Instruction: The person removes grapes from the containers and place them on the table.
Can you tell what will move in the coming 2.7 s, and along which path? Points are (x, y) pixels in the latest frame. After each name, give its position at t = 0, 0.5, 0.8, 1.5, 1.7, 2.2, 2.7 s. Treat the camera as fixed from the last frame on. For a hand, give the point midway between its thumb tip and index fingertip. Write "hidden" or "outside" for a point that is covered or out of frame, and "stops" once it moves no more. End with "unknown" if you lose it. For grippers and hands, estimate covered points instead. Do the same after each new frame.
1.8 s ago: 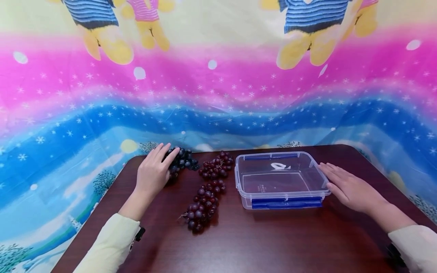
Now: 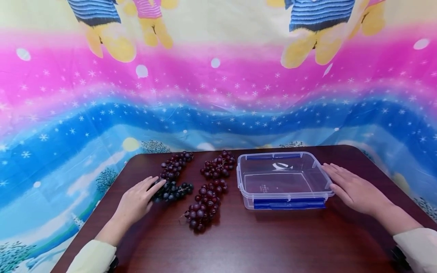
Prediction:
left hand: (159, 190) (158, 194) (157, 197) (156, 199) (157, 200) stops

